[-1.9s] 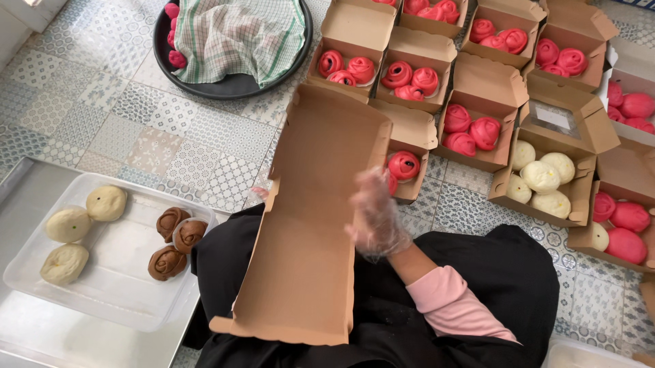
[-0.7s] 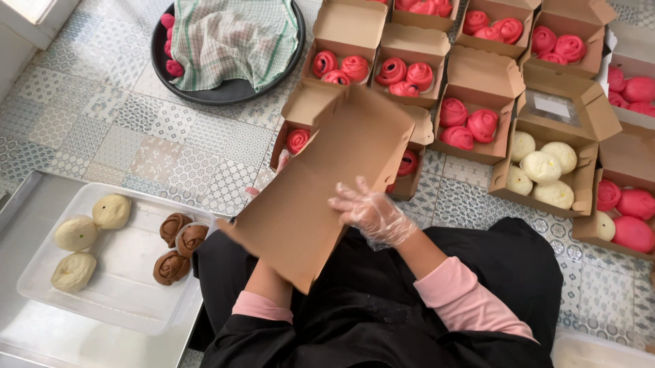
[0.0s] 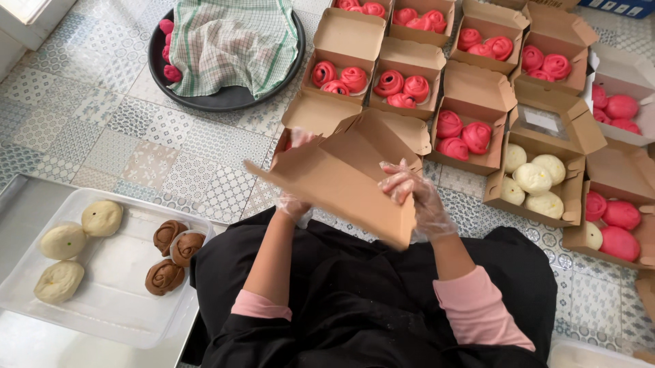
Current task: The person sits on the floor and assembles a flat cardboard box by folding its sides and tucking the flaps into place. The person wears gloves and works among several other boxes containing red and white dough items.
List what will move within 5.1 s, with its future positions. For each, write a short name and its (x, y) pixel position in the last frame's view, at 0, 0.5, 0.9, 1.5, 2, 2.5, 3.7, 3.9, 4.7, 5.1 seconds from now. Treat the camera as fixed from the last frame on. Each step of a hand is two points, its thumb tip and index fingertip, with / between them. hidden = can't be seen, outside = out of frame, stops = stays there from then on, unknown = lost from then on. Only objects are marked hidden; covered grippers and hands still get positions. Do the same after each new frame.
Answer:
brown cardboard box with hinged lid: (348, 176) (374, 198) (370, 253) (390, 260) (338, 310) (351, 266) (329, 181) (323, 177) (355, 176) (344, 166)
left hand: (328, 178)/(295, 138) (308, 230)/(279, 197) (311, 230)/(306, 223) (316, 306)/(322, 288) (342, 345)/(318, 292) (388, 334)/(392, 297) (358, 231)/(354, 217) (363, 195)/(355, 189) (373, 205)/(368, 200) (364, 196)/(363, 194)
right hand: (402, 208)/(395, 212) (483, 184)/(472, 170) (409, 246)/(419, 220) (419, 275)/(424, 247) (435, 260)/(469, 223) (409, 313)/(392, 306) (378, 232)/(390, 221) (391, 204)/(389, 193) (368, 203)/(376, 179) (370, 209)/(389, 181)

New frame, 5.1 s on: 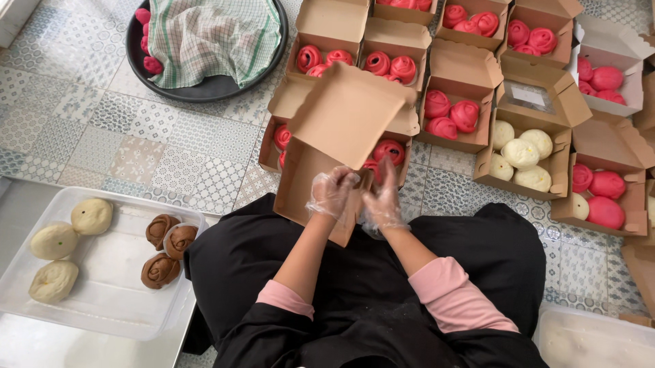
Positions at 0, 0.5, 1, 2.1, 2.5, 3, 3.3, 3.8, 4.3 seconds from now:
left hand: (355, 181)/(354, 179) (352, 181)/(353, 183) (351, 179)/(352, 180) (357, 184)/(356, 180) (361, 187)/(359, 186) (359, 189)/(358, 187) (357, 191)/(356, 192) (353, 187)/(351, 186) (352, 183)/(355, 184)
right hand: (361, 194)/(379, 164) (353, 188)/(359, 183) (355, 181)/(357, 185) (352, 182)/(359, 192) (353, 189)/(357, 189) (355, 183)/(359, 184) (360, 187)/(363, 186) (357, 190)/(360, 190) (354, 185)/(359, 183)

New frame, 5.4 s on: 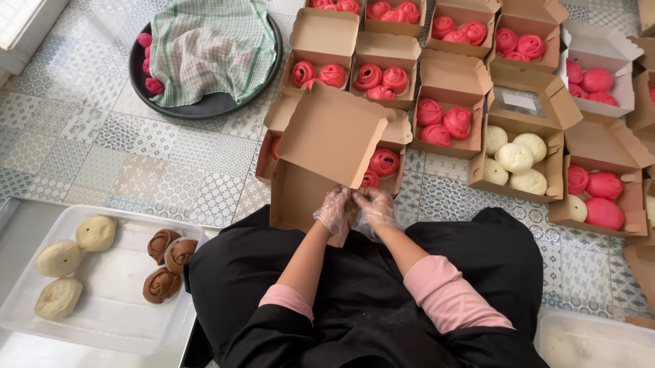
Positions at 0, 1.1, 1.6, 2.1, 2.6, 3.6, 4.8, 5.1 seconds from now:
brown cardboard box with hinged lid: (321, 167) (324, 166) (334, 158) (353, 150) (393, 163) (387, 171) (376, 170) (375, 169)
left hand: (352, 189)/(357, 191) (360, 191)/(354, 184) (347, 193)/(344, 178) (324, 179)/(304, 159) (351, 198)/(343, 172) (349, 195)/(346, 197) (343, 188)/(339, 189) (343, 188)/(337, 190)
right hand: (351, 195)/(356, 198) (348, 191)/(359, 186) (362, 178)/(380, 168) (386, 150)/(391, 144) (354, 179)/(367, 173) (356, 185)/(357, 175) (351, 187)/(352, 186) (351, 188)/(351, 188)

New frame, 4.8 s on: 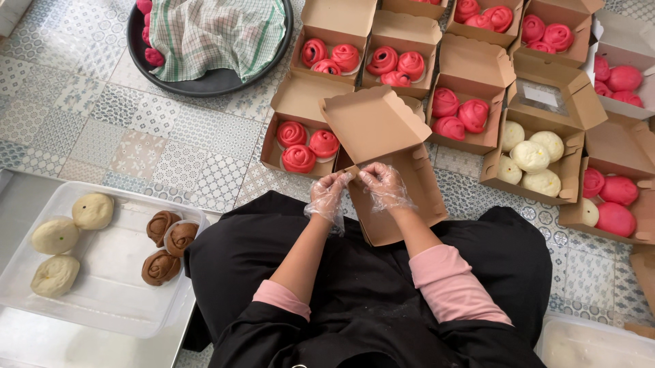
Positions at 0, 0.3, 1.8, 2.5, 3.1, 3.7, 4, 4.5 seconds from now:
brown cardboard box with hinged lid: (387, 162) (386, 161) (395, 161) (391, 166) (392, 166) (402, 163) stops
left hand: (351, 178)/(347, 180) (351, 178)/(345, 180) (359, 186)/(358, 188) (359, 189)/(350, 198) (358, 188)/(352, 193) (359, 190)/(361, 173) (363, 191)/(365, 170) (364, 184)/(362, 162)
right hand: (360, 178)/(361, 177) (360, 179)/(360, 179) (357, 182)/(359, 183) (355, 186)/(358, 187) (347, 184)/(350, 184) (358, 174)/(358, 176) (364, 171)/(363, 172) (362, 169)/(360, 171)

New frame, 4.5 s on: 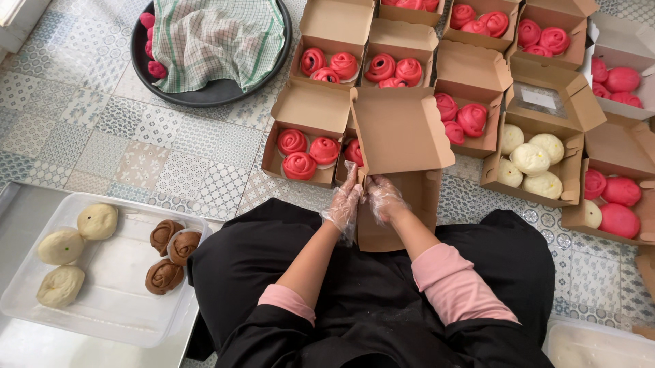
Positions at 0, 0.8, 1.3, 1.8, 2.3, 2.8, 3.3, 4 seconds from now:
brown cardboard box with hinged lid: (400, 170) (384, 173) (329, 144) (320, 134) (342, 121) (361, 124) (365, 127) (368, 126)
left hand: (363, 192)/(361, 170) (362, 186)/(356, 173) (308, 171)/(297, 166) (305, 168)/(273, 179) (295, 171)/(281, 168) (342, 203)/(335, 193) (346, 212)/(343, 206) (345, 204)/(346, 202)
right hand: (361, 177)/(360, 179) (348, 190)/(348, 191) (379, 189)/(380, 185) (380, 170)/(372, 171) (386, 140)/(392, 139) (385, 160)/(407, 158) (358, 197)/(361, 199) (348, 200)/(350, 206)

